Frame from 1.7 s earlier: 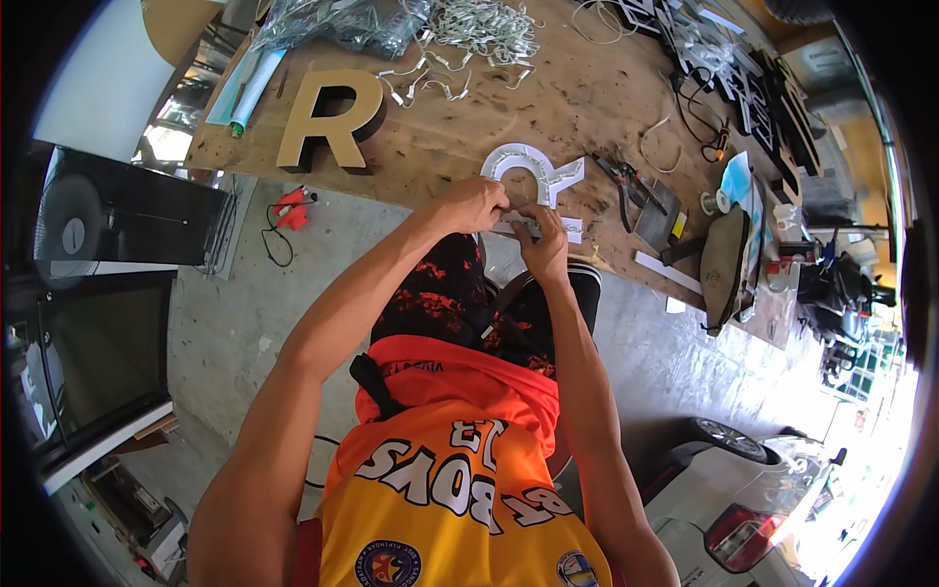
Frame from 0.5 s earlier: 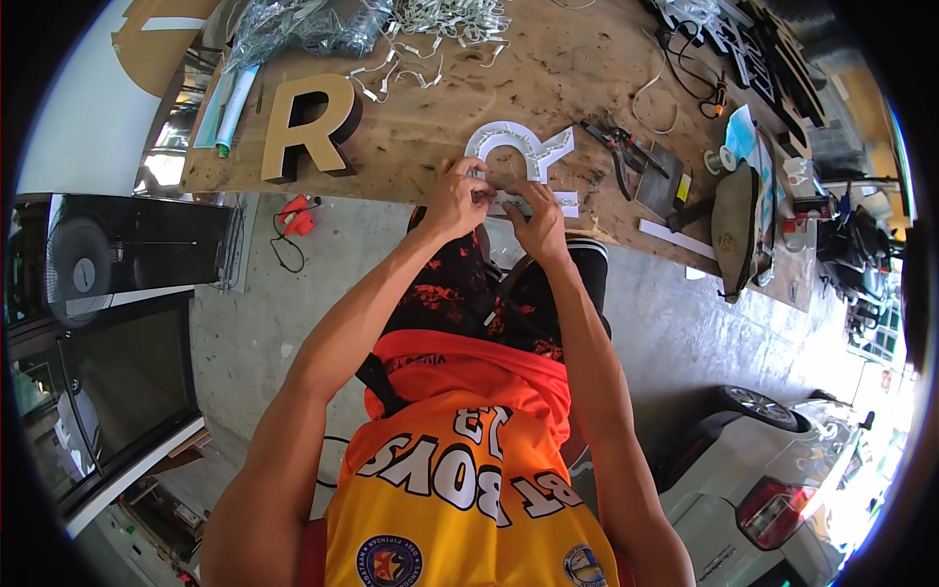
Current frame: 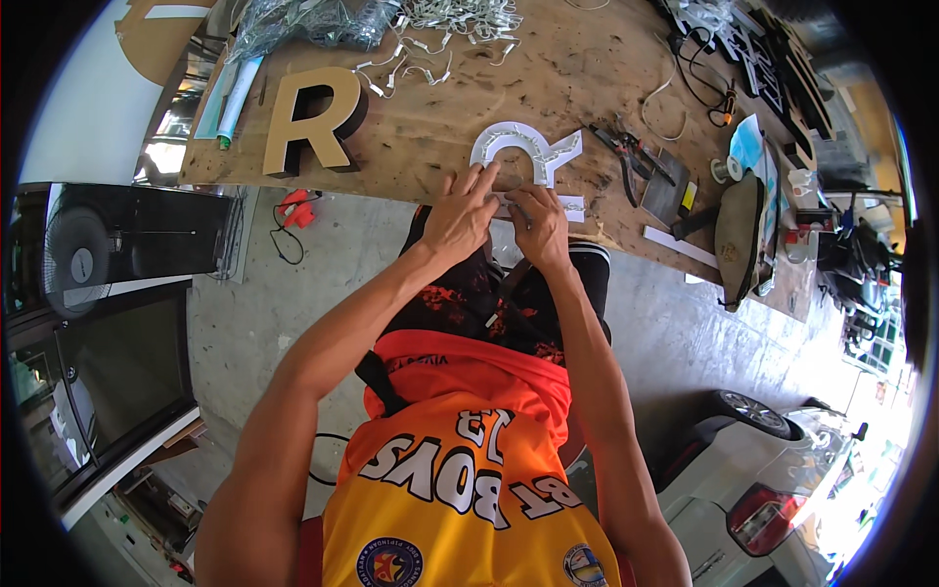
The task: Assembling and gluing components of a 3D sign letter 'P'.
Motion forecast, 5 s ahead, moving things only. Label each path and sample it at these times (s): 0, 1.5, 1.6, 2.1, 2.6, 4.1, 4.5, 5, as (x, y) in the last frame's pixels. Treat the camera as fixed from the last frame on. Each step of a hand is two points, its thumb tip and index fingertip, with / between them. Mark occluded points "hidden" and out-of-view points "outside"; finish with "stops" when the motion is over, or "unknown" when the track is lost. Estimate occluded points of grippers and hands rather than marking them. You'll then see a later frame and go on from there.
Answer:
white letter R backing with LED strips: (534, 167) (533, 167) (533, 167) (534, 168) (534, 167) (522, 151) stops
right hand: (515, 211)/(510, 197) (495, 209)/(503, 202) (495, 209)/(503, 203) (493, 204)/(500, 202) (495, 208)/(503, 202) (498, 195)/(501, 193) (499, 194)/(502, 194) (493, 199)/(495, 192)

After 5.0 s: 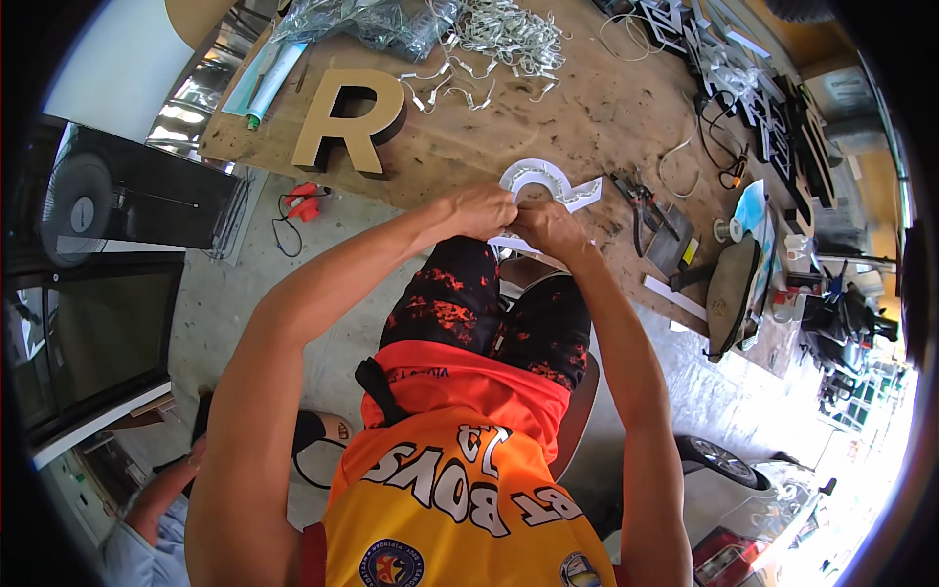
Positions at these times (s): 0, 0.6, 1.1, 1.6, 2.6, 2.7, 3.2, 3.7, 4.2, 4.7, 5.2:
white letter R backing with LED strips: (552, 191) (547, 208) (552, 209) (550, 204) (534, 203) stops
left hand: (496, 227)/(493, 219) (492, 245)/(500, 233) (523, 235)/(527, 226) (535, 230)/(535, 227) (590, 275)/(603, 246) (621, 300)/(640, 272) (630, 309)/(650, 275) (628, 312)/(652, 278) (617, 308)/(643, 280) (595, 307)/(626, 286) (601, 308)/(629, 288)
right hand: (509, 229)/(511, 223) (563, 228)/(564, 218) (597, 265)/(601, 257) (564, 252)/(570, 238) (737, 324)/(741, 321) (741, 318)/(745, 316) (729, 300)/(731, 297) (728, 306)/(730, 300) (732, 303)/(733, 300) (790, 245)/(798, 253) (804, 236)/(806, 243)

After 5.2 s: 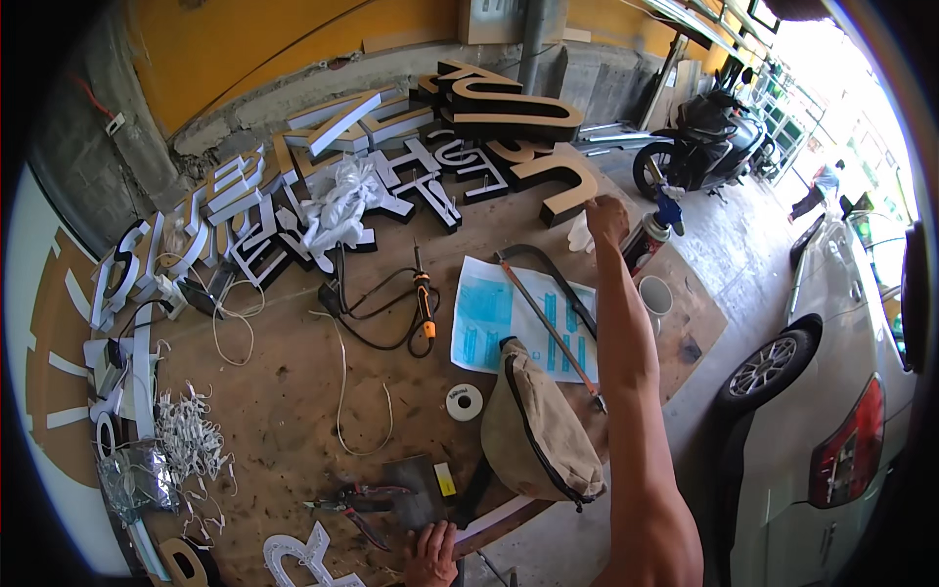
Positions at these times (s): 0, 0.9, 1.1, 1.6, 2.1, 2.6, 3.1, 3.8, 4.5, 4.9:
left hand: (454, 550)/(453, 524) (457, 545)/(455, 519) (459, 545)/(456, 519) (451, 543)/(444, 517) (447, 544)/(440, 518) (441, 549)/(431, 523) (440, 548)/(431, 525) (467, 543)/(456, 509) outside/(360, 577) (279, 578)/(280, 573)
right hand: (585, 201)/(598, 199) (573, 201)/(576, 201) (569, 214)/(572, 213) (563, 216)/(563, 216) (569, 216)/(570, 217) (641, 204)/(645, 199) (635, 231)/(640, 214) (691, 412)/(692, 398) (374, 581)/(367, 570) (302, 580)/(287, 568)

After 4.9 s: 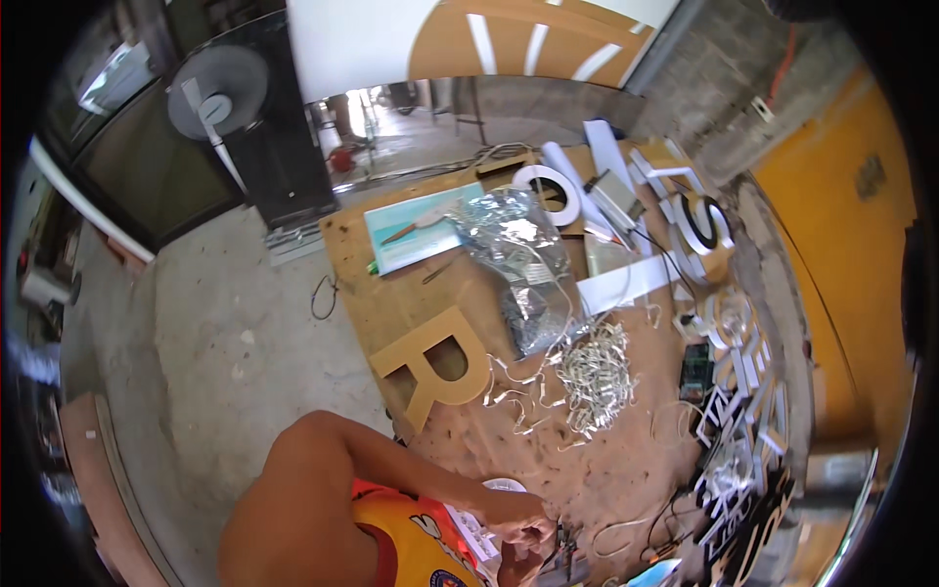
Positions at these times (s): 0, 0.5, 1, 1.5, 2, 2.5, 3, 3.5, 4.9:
small white glue bottle with blue nozzle: hidden (545, 490) (496, 441) (271, 338) (226, 314) (283, 356) (519, 442) (585, 521) hidden
yellow utility knife: outside outside outside outside outside outside outside (546, 585) (581, 477)
left hand: (531, 546)/(531, 540) (531, 476)/(533, 471) (440, 392)/(433, 391) (243, 329)/(233, 328) (246, 339)/(244, 316) (301, 365)/(312, 344) (485, 425)/(498, 404) (542, 516)/(557, 506) (606, 434)/(604, 462)
right hand: (506, 537)/(519, 528) (509, 482)/(519, 465) (442, 417)/(455, 405) (285, 366)/(285, 352) (251, 351)/(245, 330) (295, 365)/(313, 342) (575, 584)/(576, 585) outside (590, 472)/(573, 474)

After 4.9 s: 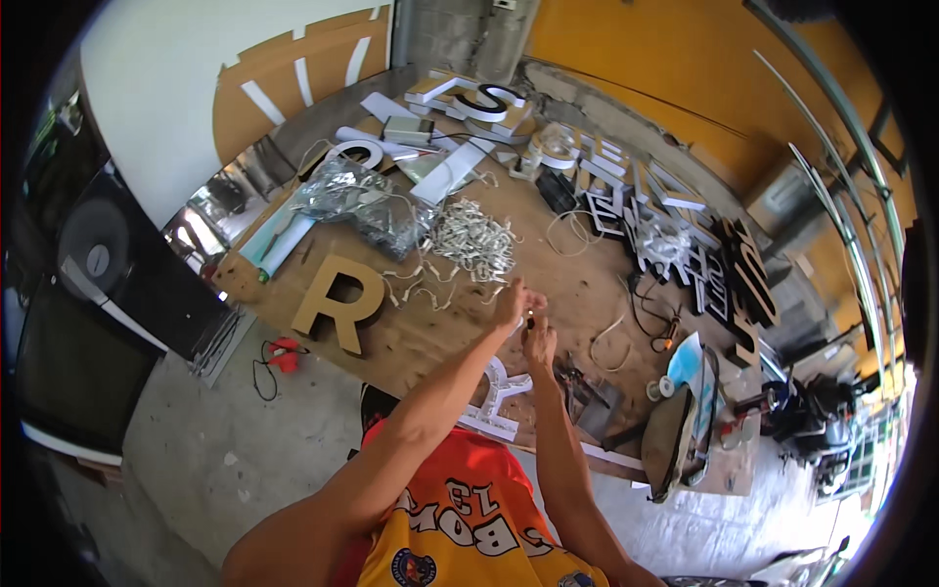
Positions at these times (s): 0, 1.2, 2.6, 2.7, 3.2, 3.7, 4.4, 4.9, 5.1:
yellow utility knife: (530, 320) (538, 334) (708, 461) (714, 461) stops
left hand: (515, 272)/(539, 299) (516, 274)/(541, 301) (500, 272)/(517, 294) (502, 272)/(519, 294) (505, 275)/(526, 296) (513, 278)/(532, 299) (512, 275)/(529, 289) (477, 278)/(491, 284) (470, 308)/(473, 305)
right hand: (535, 313)/(526, 329) (552, 321)/(536, 344) (699, 460)/(699, 459) (701, 458)/(702, 456) (704, 441)/(703, 436) (559, 486)/(563, 474) (646, 556)/(661, 545) (528, 528)/(546, 514) (517, 536)/(535, 523)

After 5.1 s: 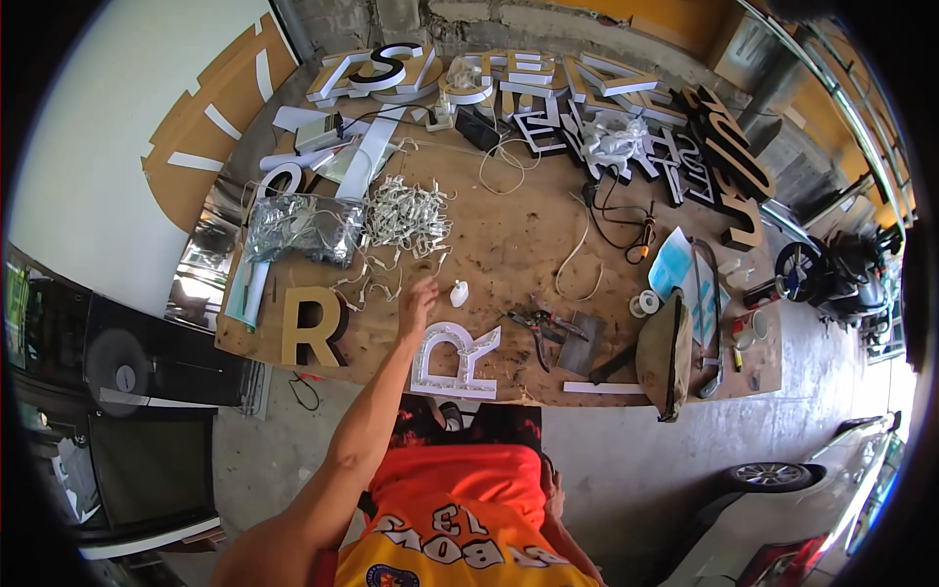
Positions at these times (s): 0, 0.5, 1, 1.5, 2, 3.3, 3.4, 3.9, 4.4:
small white glue bottle with blue nozzle: (459, 293) (458, 295) (475, 335) (519, 387) (506, 382) (496, 390) (496, 389) (497, 389) (518, 388)
left hand: (424, 284)/(431, 276) (478, 304)/(460, 282) (490, 332)/(482, 321) (445, 370)/(449, 361) (456, 378)/(454, 373) (457, 394)/(459, 382) stops
right hand: (543, 475)/(558, 459) (548, 477)/(565, 460) (536, 405)/(546, 386) (536, 388)/(536, 374) (526, 381)/(528, 370) (514, 379)/(516, 370) (513, 377)/(516, 369) (512, 378)/(515, 369) (538, 380)/(536, 372)

